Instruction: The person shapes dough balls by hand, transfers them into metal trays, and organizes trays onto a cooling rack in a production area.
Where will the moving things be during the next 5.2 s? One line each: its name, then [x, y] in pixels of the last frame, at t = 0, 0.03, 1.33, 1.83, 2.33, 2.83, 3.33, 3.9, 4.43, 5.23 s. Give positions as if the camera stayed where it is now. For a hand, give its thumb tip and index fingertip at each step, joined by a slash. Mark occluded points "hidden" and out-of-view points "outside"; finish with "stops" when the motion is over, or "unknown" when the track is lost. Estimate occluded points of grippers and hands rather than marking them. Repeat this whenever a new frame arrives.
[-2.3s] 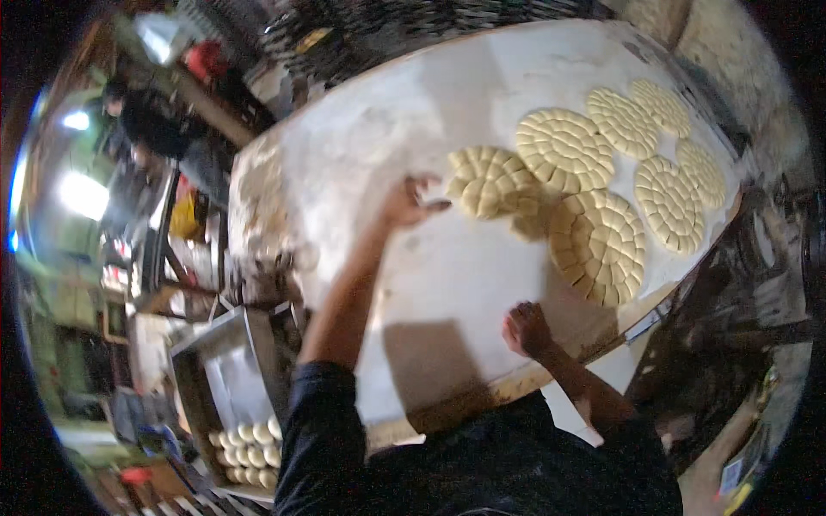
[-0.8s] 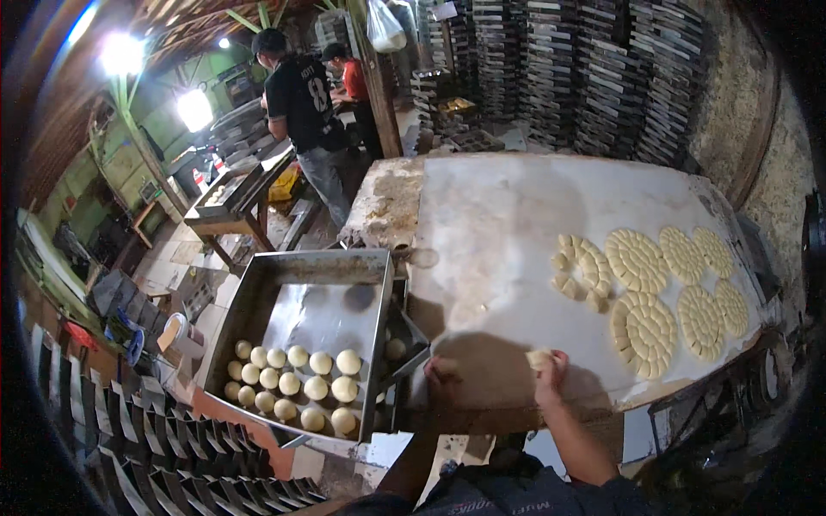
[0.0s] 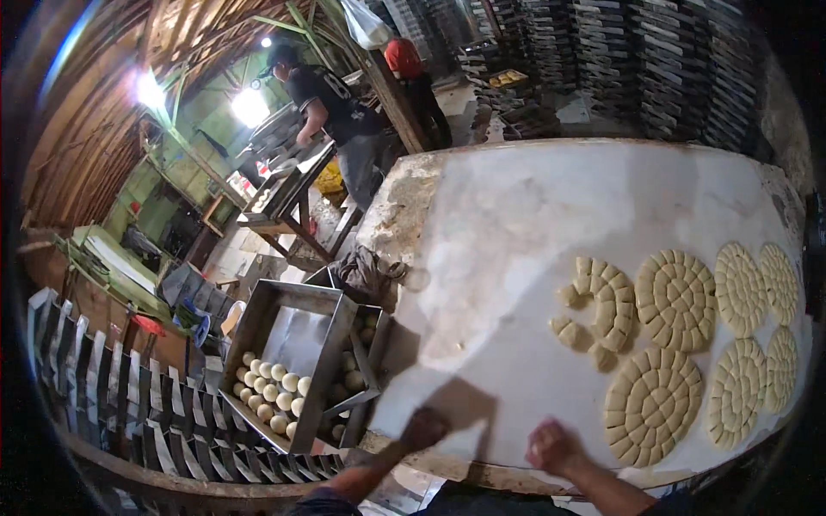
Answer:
pale dough ball: [427, 424] [423, 412] [290, 360] [301, 356] stops
pale dough ball: [547, 445] [551, 433] [376, 377] [313, 367] stops
pale dough ball: hidden hidden hidden hidden [556, 330] [495, 380] [449, 425] [464, 384] [461, 381] [426, 449]
pale dough ball: hidden hidden hidden hidden hidden [507, 382] [483, 438] [555, 406] [532, 399] [566, 410]
left hand: [450, 429]/[448, 424] [447, 417]/[445, 413] [301, 374]/[304, 354] [302, 445]/[295, 423] [560, 326]/[541, 313] [493, 369]/[496, 367] [453, 429]/[460, 423] [486, 380]/[480, 372] [468, 381]/[464, 378] [429, 450]/[435, 429]
right hand: [535, 452]/[535, 442] [534, 441]/[536, 431] [360, 383]/[362, 369] [465, 389]/[472, 388] [540, 429]/[543, 431] [551, 395]/[556, 395] [473, 436]/[482, 427] [535, 407]/[547, 399] [517, 402]/[523, 396] [558, 404]/[557, 404]

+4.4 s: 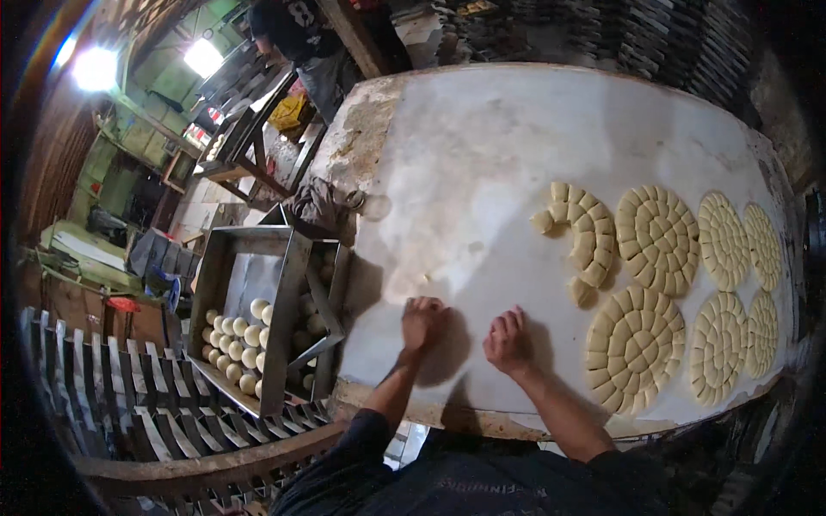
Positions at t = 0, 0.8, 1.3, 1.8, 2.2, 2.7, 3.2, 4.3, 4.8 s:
pale dough ball: [427, 320] [402, 396] [245, 299] [226, 308] stops
pale dough ball: [505, 338] [539, 351] [226, 310] [237, 306] stops
pale dough ball: hidden hidden hidden hidden [520, 212] [482, 290] [417, 366] [435, 325] [422, 321]
pale dough ball: hidden hidden hidden hidden hidden [491, 280] [487, 353] [498, 345] [507, 324]
left hand: [435, 319]/[431, 316] [401, 398]/[404, 375] [247, 305]/[245, 289] [373, 412]/[373, 397] [529, 214]/[521, 206] [484, 284]/[474, 270] [440, 371]/[436, 352] [445, 323]/[444, 319] [433, 324]/[433, 315]
right hand: [488, 342]/[494, 334] [532, 344]/[531, 343] [228, 319]/[224, 304] [434, 318]/[439, 314] [535, 377]/[540, 379] [538, 368]/[544, 368] [476, 362]/[486, 351] [489, 348]/[493, 341] [496, 317]/[499, 314]

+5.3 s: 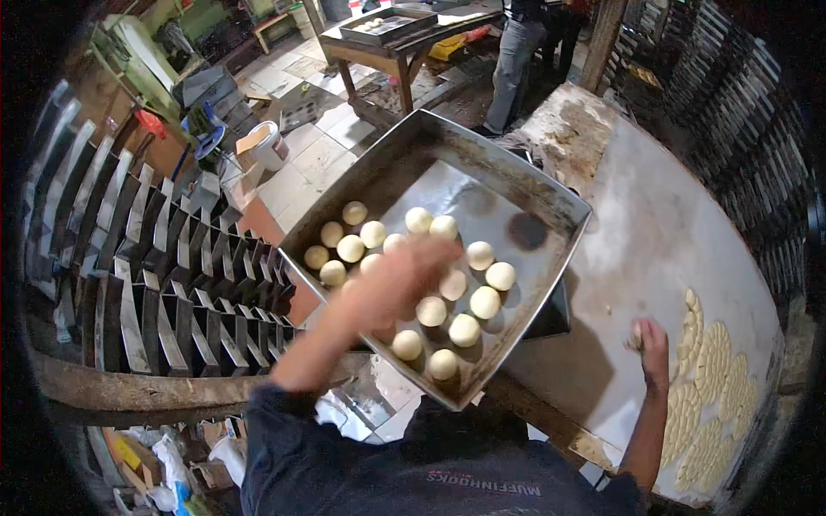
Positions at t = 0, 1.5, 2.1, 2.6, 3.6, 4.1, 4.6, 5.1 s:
pale dough ball: [432, 262] hidden [363, 192] stops
pale dough ball: [638, 338] hidden [382, 208] stops
pale dough ball: hidden [677, 322] [558, 363] [513, 368] [573, 368] [589, 351] [548, 347] [473, 222]
pale dough ball: hidden hidden [565, 371] [611, 411] [595, 397] [605, 369] [608, 341] [519, 247]
left hand: [429, 294]/[457, 266] [669, 308]/[665, 294] [559, 360]/[561, 348] [531, 370]/[530, 357] [576, 365]/[575, 362] [589, 358]/[595, 351] [529, 357]/[550, 347] [482, 225]/[489, 208]
right hand: [639, 328]/[631, 329] [615, 411]/[618, 413] [580, 379]/[577, 372] [618, 398]/[617, 398] [593, 390]/[596, 386] [607, 359]/[610, 359] [615, 336]/[608, 332] [566, 310]/[574, 302]

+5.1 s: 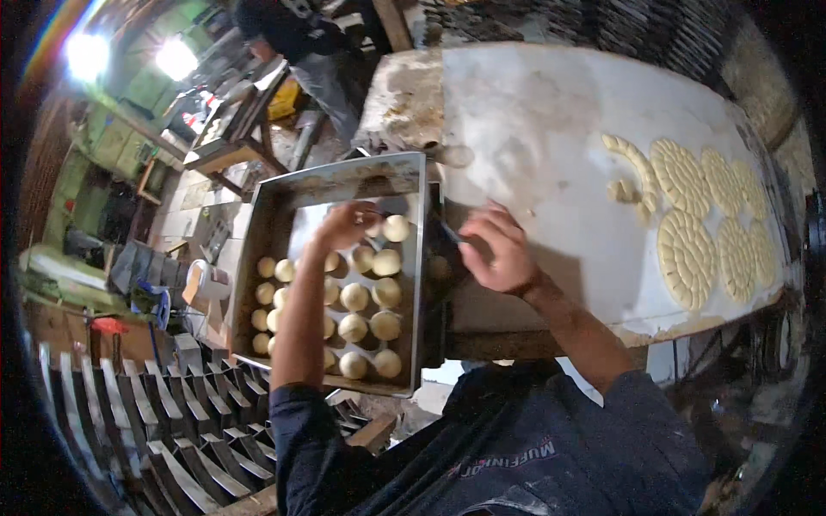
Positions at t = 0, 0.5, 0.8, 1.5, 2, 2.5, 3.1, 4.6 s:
pale dough ball: hidden hidden [618, 203] [533, 291] [500, 285] [514, 314] [479, 274] hidden
pale dough ball: hidden hidden [620, 209] [554, 295] [637, 310] [629, 302] [621, 254] hidden
left hand: [387, 221]/[386, 204] [598, 178]/[579, 177] [630, 206]/[614, 199] [533, 292]/[539, 279] [525, 281]/[518, 271] [538, 306]/[535, 301] [508, 267]/[503, 261] [613, 189]/[610, 162]
right hand: [480, 245]/[483, 233] [619, 294]/[624, 293] [626, 284]/[630, 283] [551, 291]/[552, 286] [623, 304]/[629, 299] [619, 296]/[622, 290] [616, 245]/[618, 241] [617, 289]/[620, 288]

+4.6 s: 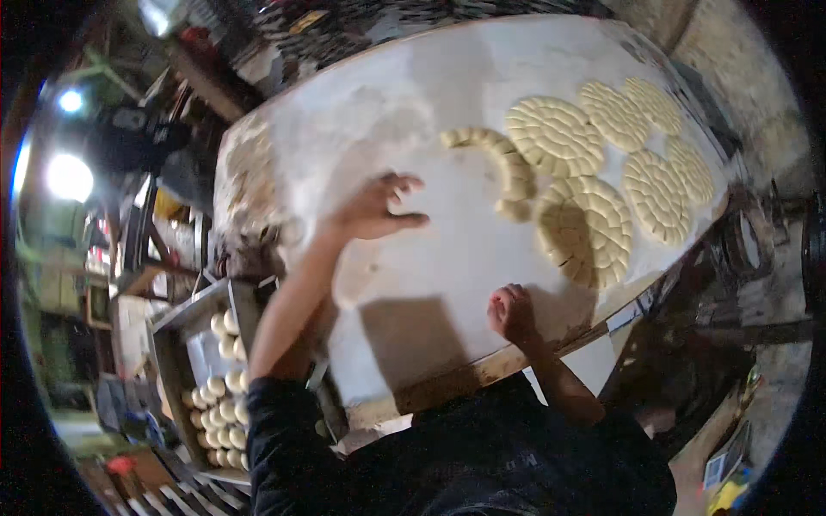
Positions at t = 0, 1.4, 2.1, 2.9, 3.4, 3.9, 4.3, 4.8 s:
pale dough ball: hidden [360, 363] [399, 362] [408, 300] [231, 382] [216, 367] hidden hidden
pale dough ball: hidden [480, 325] [525, 294] [480, 272] [371, 278] [207, 334] stops
pale dough ball: hidden hidden hidden [450, 137] [450, 137] [450, 137] [450, 137] [462, 149]
pale dough ball: hidden hidden hidden [464, 134] [464, 134] [464, 134] [464, 134] [484, 144]
left hand: [424, 222]/[416, 186] [360, 358]/[361, 351] [421, 350]/[415, 341] [415, 298]/[411, 289] [259, 397]/[239, 364] [232, 349]/[188, 320] [364, 187]/[353, 154] [462, 160]/[457, 153]
right hand: [494, 302]/[498, 300] [472, 338]/[473, 323] [509, 303]/[509, 295] [469, 267]/[472, 264] [365, 281]/[366, 275] [245, 331]/[234, 317] [471, 303]/[472, 299] [508, 311]/[514, 310]

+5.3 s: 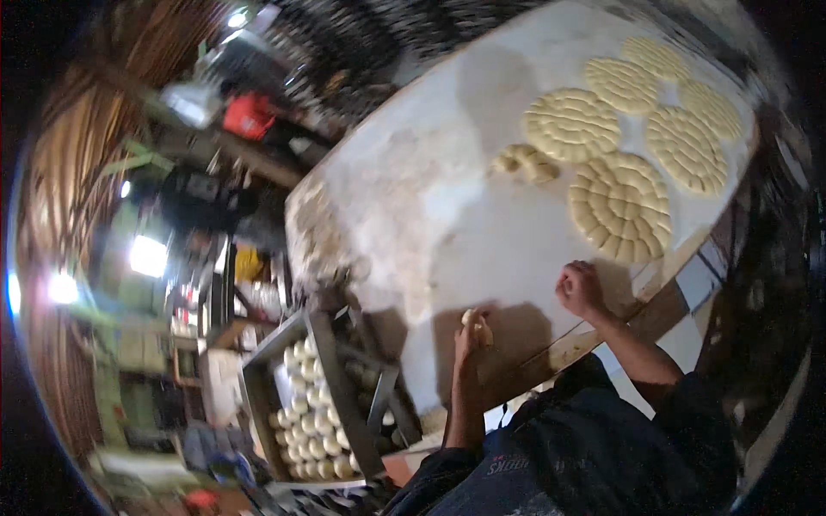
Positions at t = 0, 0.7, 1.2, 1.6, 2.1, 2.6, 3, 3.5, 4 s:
pale dough ball: [472, 320] [444, 394] [476, 332] [428, 314] [405, 329] [344, 454] [282, 393] hidden hidden
pale dough ball: [484, 334] [560, 316] [533, 320] [515, 270] [506, 254] [498, 263] [259, 383] hidden hidden
left hand: [473, 309]/[480, 312] [459, 365]/[450, 362] [493, 331]/[482, 329] [441, 312]/[435, 312] [422, 319]/[417, 318] [361, 460]/[346, 431] [303, 383]/[277, 369] [311, 268]/[290, 231] [504, 184]/[483, 156]
right hand: [554, 285]/[560, 282] [547, 303]/[551, 298] [527, 327]/[525, 319] [512, 284]/[511, 277] [500, 258]/[502, 255] [491, 253]/[498, 259] [271, 375]/[263, 370] [447, 301]/[455, 300] [545, 297]/[548, 294]

